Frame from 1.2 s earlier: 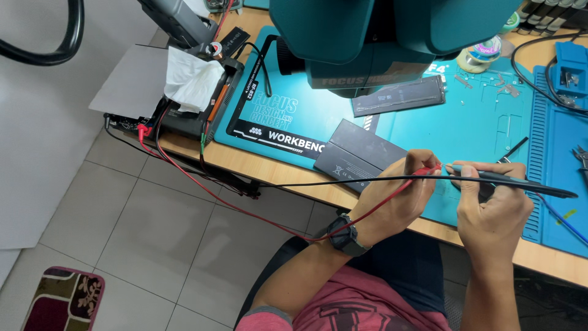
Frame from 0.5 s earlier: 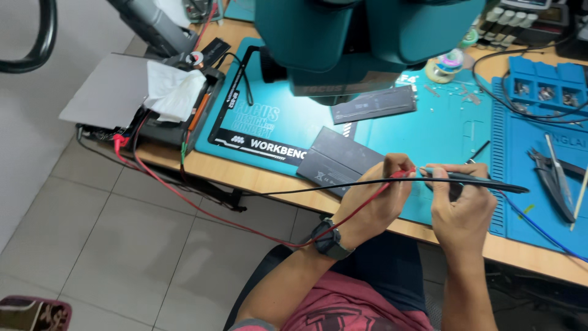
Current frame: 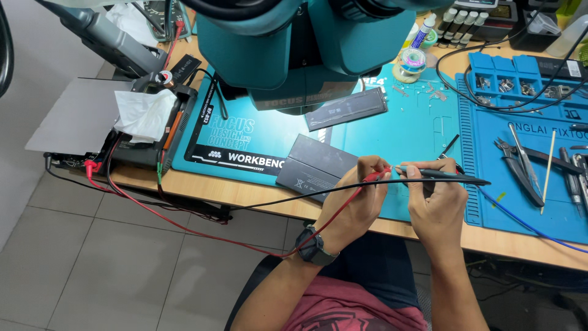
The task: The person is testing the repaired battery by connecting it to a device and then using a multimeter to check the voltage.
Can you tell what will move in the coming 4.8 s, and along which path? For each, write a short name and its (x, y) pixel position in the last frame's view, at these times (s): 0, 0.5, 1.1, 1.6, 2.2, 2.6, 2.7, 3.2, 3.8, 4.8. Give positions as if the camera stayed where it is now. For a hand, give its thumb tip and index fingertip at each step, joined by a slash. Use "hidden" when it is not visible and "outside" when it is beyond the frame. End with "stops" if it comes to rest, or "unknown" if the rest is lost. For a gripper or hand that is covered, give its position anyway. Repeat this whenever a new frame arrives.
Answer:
red multimeter probe: (375, 176) (374, 177) (373, 177) (374, 176) (375, 175) (381, 173) (380, 174) (378, 177) (263, 277) hidden
black multimeter probe: (441, 176) (442, 175) (440, 176) (441, 176) (438, 174) (442, 176) (439, 176) (446, 179) (262, 283) hidden
left hand: (389, 178)/(381, 178) (389, 178)/(381, 178) (390, 178)/(383, 176) (391, 178)/(384, 177) (391, 178)/(385, 177) (395, 178)/(389, 176) (394, 178)/(389, 177) (388, 182)/(382, 177) (278, 278)/(269, 279) (220, 245)/(201, 243)
right hand: (414, 168)/(419, 174) (414, 169)/(417, 174) (412, 168)/(416, 173) (413, 168)/(415, 173) (414, 169)/(416, 174) (412, 170)/(415, 175) (411, 170)/(415, 175) (417, 173)/(421, 171) (304, 288)/(299, 280) (400, 224)/(405, 213)

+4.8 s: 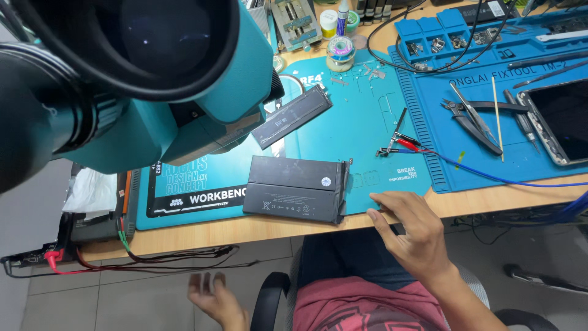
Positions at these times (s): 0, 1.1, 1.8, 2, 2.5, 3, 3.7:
large black two-cell tablet battery: (295, 189) (296, 181) (295, 174) (296, 171) (309, 158) (376, 297) (381, 316)
left hand: (219, 282)/(200, 286) (312, 209)/(315, 196) (311, 194)/(308, 203) (315, 196)/(306, 191) (305, 176)/(310, 176) (385, 297)/(344, 269) (389, 310)/(382, 291)
right hand: (373, 216)/(375, 204) (375, 216)/(376, 205) (373, 217)/(374, 204) (372, 216)/(374, 205) (373, 217)/(376, 206) (395, 287)/(387, 270) (407, 286)/(397, 264)

